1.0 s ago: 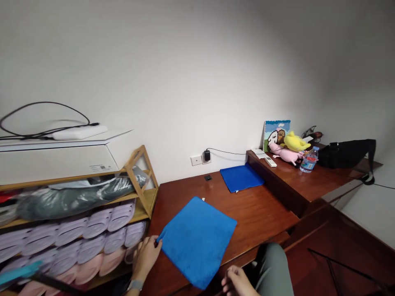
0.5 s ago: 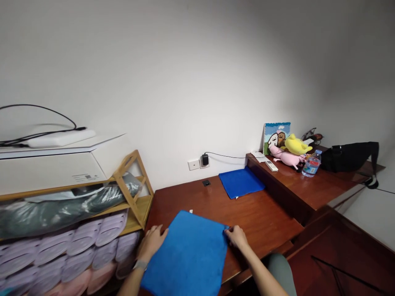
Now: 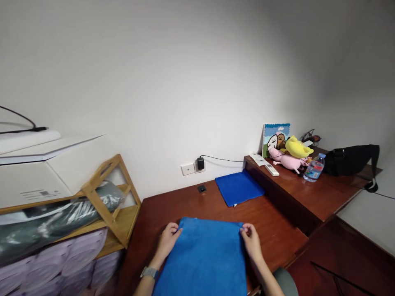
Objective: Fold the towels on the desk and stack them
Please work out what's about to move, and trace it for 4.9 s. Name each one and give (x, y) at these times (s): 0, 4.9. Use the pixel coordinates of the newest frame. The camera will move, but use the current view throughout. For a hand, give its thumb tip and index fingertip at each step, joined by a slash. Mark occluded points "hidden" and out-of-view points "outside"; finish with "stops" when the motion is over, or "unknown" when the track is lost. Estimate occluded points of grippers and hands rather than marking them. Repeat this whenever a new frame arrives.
left hand: (182, 226)/(178, 230) (150, 285)/(148, 270)

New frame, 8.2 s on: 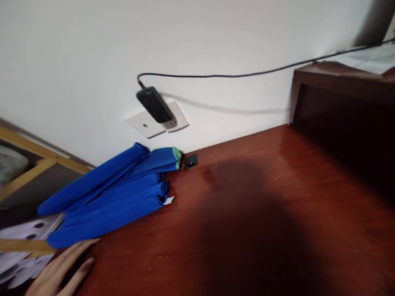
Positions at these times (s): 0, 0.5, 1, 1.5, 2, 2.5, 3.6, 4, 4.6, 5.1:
long royal blue towel: hidden hidden outside (39, 212) (56, 192) hidden outside outside outside hidden

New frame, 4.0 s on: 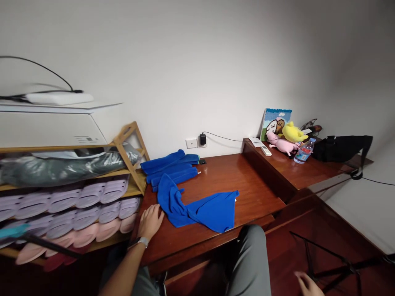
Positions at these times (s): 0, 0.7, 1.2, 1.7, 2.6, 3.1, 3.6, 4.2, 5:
long royal blue towel: (197, 208) (192, 215) (210, 224) (209, 223) (204, 224) (183, 229) (201, 233) (201, 206) (201, 204)
left hand: (163, 211)/(163, 206) (165, 216)/(171, 215) (170, 239)/(172, 236) (165, 247)/(164, 242) (153, 204)/(144, 207) (97, 213)/(68, 230) (95, 215)/(82, 217) (156, 200)/(157, 198) (168, 190)/(165, 185)

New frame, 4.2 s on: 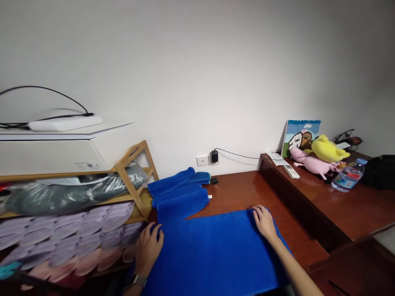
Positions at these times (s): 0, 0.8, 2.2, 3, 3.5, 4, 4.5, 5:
left hand: (161, 231)/(163, 225) (176, 216)/(174, 208) (160, 242)/(159, 232) (166, 232)/(162, 220) (166, 233)/(162, 221) (173, 231)/(170, 219) (171, 232)/(167, 220) (200, 258)/(202, 242)
right hand: (255, 211)/(252, 207) (253, 215)/(252, 206) (253, 219)/(251, 210) (222, 215)/(224, 205) (262, 210)/(266, 203) (201, 228)/(201, 216) (267, 213)/(269, 205) (204, 262)/(203, 242)

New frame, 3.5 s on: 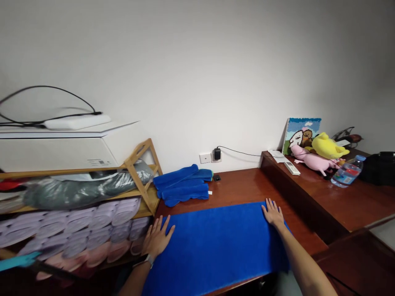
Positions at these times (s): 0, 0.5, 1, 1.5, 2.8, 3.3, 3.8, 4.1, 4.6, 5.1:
left hand: (172, 227)/(168, 216) (179, 225)/(176, 214) (177, 226)/(173, 215) (205, 250)/(207, 235) (170, 256)/(168, 240) (155, 272)/(159, 255) (174, 231)/(170, 219) stops
right hand: (264, 206)/(268, 199) (206, 222)/(205, 211) (268, 209)/(270, 201) (209, 253)/(208, 235) (225, 237)/(223, 225) (274, 237)/(274, 224) (225, 216)/(226, 206) (263, 207)/(266, 200) (196, 223)/(198, 209) (249, 206)/(252, 198)

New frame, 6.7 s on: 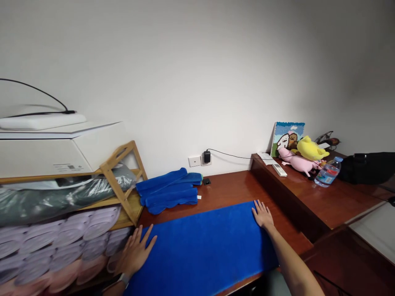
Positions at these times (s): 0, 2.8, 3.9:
long royal blue towel: (204, 249) (167, 284) (157, 285)
right hand: (253, 208)/(255, 201) (138, 241)/(137, 238) (138, 238)/(132, 239)

